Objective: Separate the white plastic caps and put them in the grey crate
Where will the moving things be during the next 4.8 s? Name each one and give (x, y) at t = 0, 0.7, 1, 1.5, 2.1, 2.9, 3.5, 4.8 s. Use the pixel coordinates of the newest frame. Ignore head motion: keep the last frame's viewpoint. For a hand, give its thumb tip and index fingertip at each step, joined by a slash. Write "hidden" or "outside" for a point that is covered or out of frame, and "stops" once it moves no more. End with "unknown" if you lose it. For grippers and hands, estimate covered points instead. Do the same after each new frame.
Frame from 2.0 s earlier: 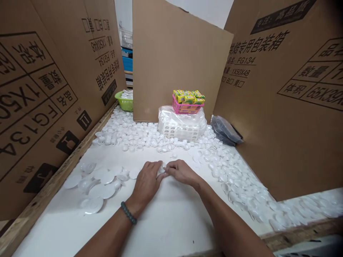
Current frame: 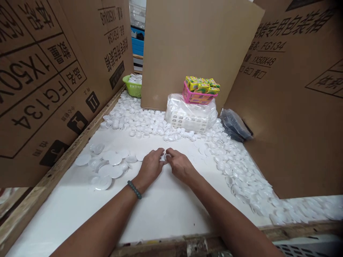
white plastic cap: (165, 156) (172, 162) (171, 161) (171, 162) (141, 157) stops
white plastic cap: hidden hidden hidden hidden hidden (169, 162) (177, 155) hidden
left hand: (165, 162)/(166, 155) (169, 159)/(161, 157) (170, 159)/(162, 157) (169, 161)/(162, 160) (170, 165)/(168, 162) (171, 166)/(171, 158) (170, 162)/(171, 165) (168, 162)/(168, 153)
right hand: (171, 160)/(166, 163) (170, 164)/(168, 166) (166, 164)/(165, 160) (169, 168)/(169, 166) (176, 138)/(173, 136) (177, 166)/(172, 166) (181, 155)/(177, 159) (174, 143)/(177, 146)

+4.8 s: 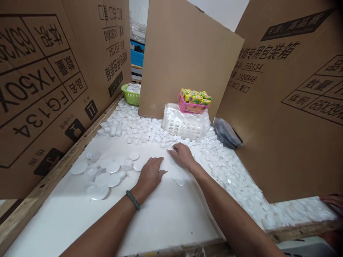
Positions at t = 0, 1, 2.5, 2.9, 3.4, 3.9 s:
white plastic cap: hidden (164, 159) (164, 167) (165, 186) (167, 167) (166, 170)
right hand: (170, 150)/(173, 153) (168, 161)/(165, 164) (169, 162)/(165, 166) (173, 165)/(171, 165) (165, 170)/(165, 166) (169, 167)/(164, 166)

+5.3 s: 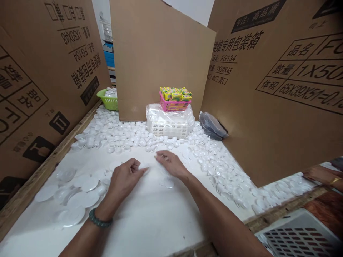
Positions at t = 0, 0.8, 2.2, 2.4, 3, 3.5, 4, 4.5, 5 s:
white plastic cap: hidden hidden (153, 168) (151, 170) (150, 168) (151, 170) (151, 168) (142, 168) (130, 168)
left hand: (146, 167)/(140, 168) (161, 174)/(161, 164) (149, 171)/(155, 174) (150, 171)/(152, 164) (152, 167)/(150, 164) (153, 170)/(150, 167) (157, 175)/(153, 163) (146, 168)/(145, 165) (131, 164)/(125, 165)
right hand: (158, 156)/(156, 154) (167, 159)/(167, 162) (159, 168)/(156, 173) (157, 168)/(154, 173) (150, 174)/(152, 168) (152, 170)/(155, 170) (153, 168)/(156, 169) (162, 152)/(160, 151) (174, 152)/(171, 154)

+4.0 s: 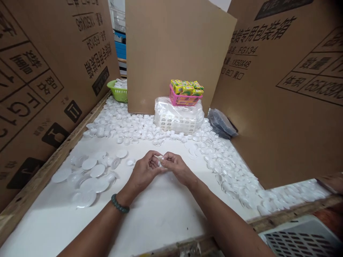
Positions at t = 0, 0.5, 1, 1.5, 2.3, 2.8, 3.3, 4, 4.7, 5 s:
white plastic cap: (160, 161) (150, 160) (139, 160) (128, 159) stops
left hand: (165, 168)/(161, 157) (154, 161)/(153, 157) (140, 155)/(133, 156) (168, 172)/(168, 167) (161, 169)/(161, 158) (159, 168)/(159, 155) (161, 164)/(158, 162) (160, 163)/(154, 163) stops
right hand: (162, 161)/(164, 163) (170, 147)/(167, 145) (181, 148)/(178, 150) (169, 157)/(168, 160) (165, 162)/(160, 165) (166, 166)/(162, 172) (164, 160)/(159, 157) (156, 174)/(160, 168) (156, 173)/(163, 169) (161, 170)/(159, 166)

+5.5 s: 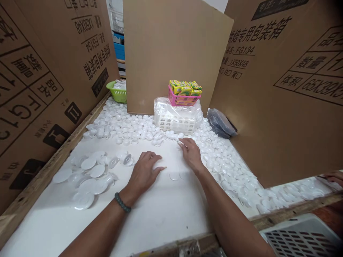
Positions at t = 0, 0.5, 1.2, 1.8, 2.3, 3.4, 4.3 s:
white plastic cap: hidden (168, 156) (164, 160) (160, 160) (161, 166) (159, 169) (158, 172)
left hand: (163, 167)/(163, 161) (148, 160)/(150, 156) (162, 166)/(164, 157) (160, 167)/(162, 154) (161, 162)/(156, 162) (161, 167)/(154, 164) (160, 160)/(155, 153)
right hand: (180, 145)/(177, 141) (165, 158)/(166, 152) (169, 160)/(171, 165) (168, 163)/(166, 170) (162, 168)/(157, 163) (158, 173)/(157, 168) (160, 166)/(161, 166)

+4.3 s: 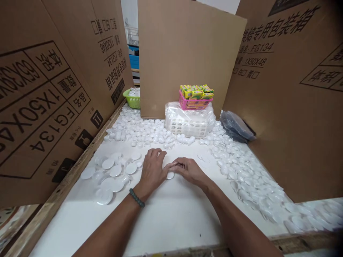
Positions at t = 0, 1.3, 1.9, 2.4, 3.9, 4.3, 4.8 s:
white plastic cap: hidden (185, 159) (180, 160) (168, 167) (172, 172) stops
left hand: (172, 163)/(167, 156) (180, 176)/(181, 176) (170, 166)/(173, 168) (168, 171)/(170, 159) (173, 167)/(165, 166) stops
right hand: (171, 169)/(172, 169) (186, 161)/(187, 163) (181, 161)/(180, 163) (173, 169)/(170, 172) (169, 174)/(169, 168) (170, 177)/(169, 170) (169, 178)/(171, 172)

